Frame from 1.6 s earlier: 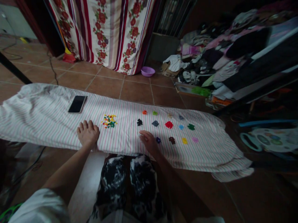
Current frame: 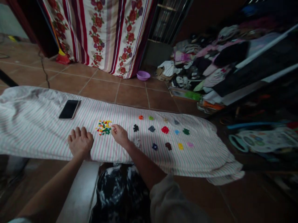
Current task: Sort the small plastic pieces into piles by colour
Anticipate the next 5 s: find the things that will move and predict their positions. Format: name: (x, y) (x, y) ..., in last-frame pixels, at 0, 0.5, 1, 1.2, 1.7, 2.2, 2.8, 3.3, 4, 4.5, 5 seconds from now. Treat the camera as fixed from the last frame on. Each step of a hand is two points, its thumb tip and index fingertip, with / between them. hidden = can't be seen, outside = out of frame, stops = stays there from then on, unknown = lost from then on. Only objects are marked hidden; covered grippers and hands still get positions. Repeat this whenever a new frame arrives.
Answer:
small yellow plastic piece: (112, 128) (113, 129) (130, 132) (140, 133) (181, 144) (180, 145) hidden hidden hidden hidden hidden
right hand: (114, 130)/(111, 126) (114, 130)/(113, 131) (132, 130)/(130, 130) (142, 133)/(140, 131) (184, 143)/(182, 141) (183, 146)/(179, 144) (181, 144)/(178, 142) (174, 145)/(170, 143) (123, 131)/(122, 134) (112, 126)/(107, 126) (111, 127)/(109, 126)

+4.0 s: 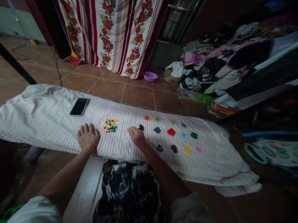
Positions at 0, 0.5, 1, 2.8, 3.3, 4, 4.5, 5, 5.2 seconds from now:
small yellow plastic piece: hidden hidden (115, 124) (187, 147) (186, 148) hidden hidden hidden hidden
right hand: (129, 130)/(128, 133) (118, 125)/(113, 125) (117, 125)/(115, 124) (189, 148)/(186, 146) (189, 148)/(185, 146) (184, 148)/(182, 147) (185, 148)/(182, 147) (185, 146)/(184, 146) (180, 139)/(179, 139)

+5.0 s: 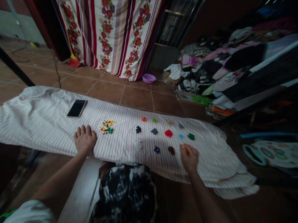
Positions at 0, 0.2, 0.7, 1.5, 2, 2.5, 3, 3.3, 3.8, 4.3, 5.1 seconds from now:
small yellow plastic piece: hidden hidden hidden (115, 122) (126, 127) (181, 150) (187, 151) (186, 150) hidden hidden hidden
right hand: (182, 147)/(181, 147) (176, 140)/(176, 141) (119, 129)/(117, 127) (116, 123)/(115, 123) (127, 129)/(125, 128) (182, 151)/(179, 150) (189, 151)/(186, 149) (188, 151)/(184, 149) (182, 150)/(181, 149) stops

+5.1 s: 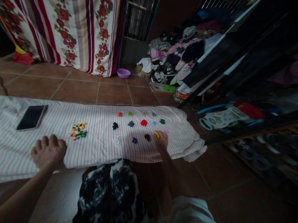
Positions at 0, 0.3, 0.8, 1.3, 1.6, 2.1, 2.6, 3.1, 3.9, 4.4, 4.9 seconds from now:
small yellow plastic piece: hidden hidden hidden hidden hidden hidden hidden (83, 125) (92, 123) (121, 123) (158, 130)
right hand: (155, 134)/(155, 132) (159, 134)/(156, 132) (153, 135)/(150, 131) (151, 133)/(148, 129) (148, 130)/(147, 125) (103, 125)/(100, 126) (87, 125)/(83, 126) (86, 126)/(84, 127) (93, 125)/(90, 124) (121, 125)/(120, 124) (160, 130)/(158, 129)

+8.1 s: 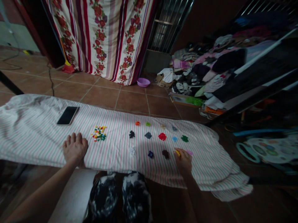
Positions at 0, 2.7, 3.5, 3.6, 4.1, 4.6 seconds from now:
right hand: (175, 152)/(174, 150) (183, 157)/(182, 154) (113, 131)/(108, 130) (110, 130)/(105, 129) (107, 128)/(105, 127) (109, 127)/(107, 127)

